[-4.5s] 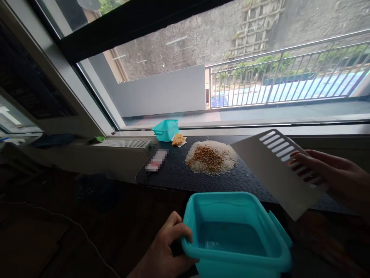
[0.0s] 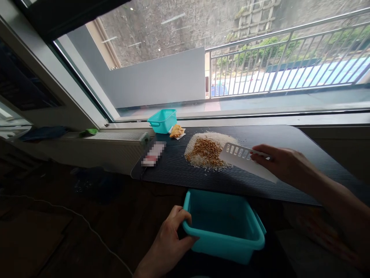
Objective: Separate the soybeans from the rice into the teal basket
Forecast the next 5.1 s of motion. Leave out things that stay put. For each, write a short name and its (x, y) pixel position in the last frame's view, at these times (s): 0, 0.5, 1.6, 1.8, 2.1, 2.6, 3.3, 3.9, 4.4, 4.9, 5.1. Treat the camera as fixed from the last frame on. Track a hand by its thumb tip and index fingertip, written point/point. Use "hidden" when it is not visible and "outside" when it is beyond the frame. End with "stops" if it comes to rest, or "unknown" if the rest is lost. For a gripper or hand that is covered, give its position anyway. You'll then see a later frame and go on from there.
white slotted plastic divider: (246, 161) (248, 165) (265, 190) (262, 179) (250, 166) (250, 169) (246, 182) (242, 160) (243, 165) (243, 166) (239, 165)
right hand: (248, 152)/(246, 153) (250, 157)/(245, 157) (262, 178)/(261, 181) (260, 169)/(260, 172) (250, 158)/(246, 158) (248, 160)/(246, 162) (244, 170)/(240, 174) (239, 152)/(237, 153) (242, 156)/(239, 158) (240, 157)/(238, 159) (235, 157)/(235, 160)

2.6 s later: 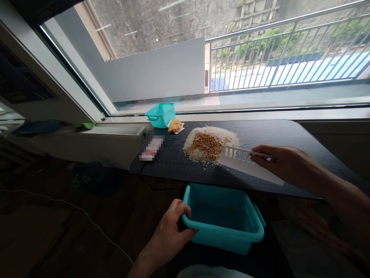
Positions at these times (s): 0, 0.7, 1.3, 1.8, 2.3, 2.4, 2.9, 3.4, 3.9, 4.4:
white slotted plastic divider: (250, 164) (246, 176) (242, 155) (243, 160) (243, 161) (239, 160) (236, 159) (240, 165) (242, 166) (244, 163)
right hand: (248, 154)/(245, 156) (244, 164)/(239, 168) (239, 146)/(237, 147) (242, 150)/(239, 153) (240, 151)/(238, 154) (235, 151)/(234, 154) (232, 151)/(231, 153) (235, 154)/(235, 156) (238, 157)/(238, 160) (242, 154)/(241, 157)

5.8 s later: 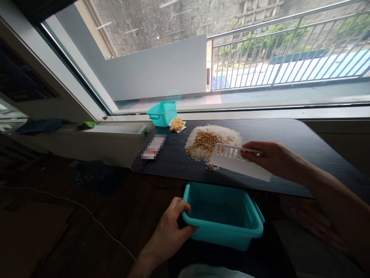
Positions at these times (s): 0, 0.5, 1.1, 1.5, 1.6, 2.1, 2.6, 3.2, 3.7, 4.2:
white slotted plastic divider: (240, 160) (251, 164) (264, 185) (262, 185) (262, 185) (238, 157) (237, 160) (245, 164) (240, 152) (238, 152)
right hand: (236, 150)/(235, 152) (255, 150)/(255, 158) (266, 198)/(261, 195) (257, 183)/(257, 163) (260, 182)/(257, 169) (244, 151)/(240, 154) (243, 156)/(237, 155) (265, 169)/(264, 169) (252, 156)/(255, 161) (249, 155)/(254, 160)

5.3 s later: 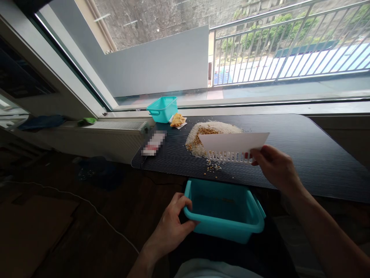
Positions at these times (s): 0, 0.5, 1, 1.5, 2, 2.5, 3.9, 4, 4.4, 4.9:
white slotted plastic divider: (233, 146) (234, 149) (231, 154) (232, 152) (227, 155) (245, 147) (238, 160) (233, 165) (243, 161) (239, 156)
right hand: (245, 147)/(247, 154) (247, 149)/(248, 156) (246, 152)/(248, 158) (245, 151)/(247, 158) (242, 156)/(246, 163) (256, 149)/(258, 155) (252, 163)/(254, 169) (247, 168)/(250, 172) (252, 166)/(254, 169) (245, 164)/(250, 168)

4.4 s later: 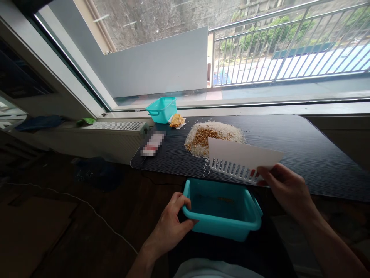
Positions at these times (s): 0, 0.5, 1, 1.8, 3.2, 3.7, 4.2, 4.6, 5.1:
white slotted plastic divider: (242, 161) (238, 156) (257, 151) (252, 151) (243, 153) (231, 168) (257, 161) (261, 149) (249, 150)
right hand: (250, 166)/(252, 169) (243, 164)/(248, 168) (263, 159)/(267, 165) (259, 157)/(263, 163) (253, 158)/(256, 163) (247, 168)/(247, 170) (267, 169)/(266, 173) (269, 157)/(271, 165) (257, 157)/(258, 162)

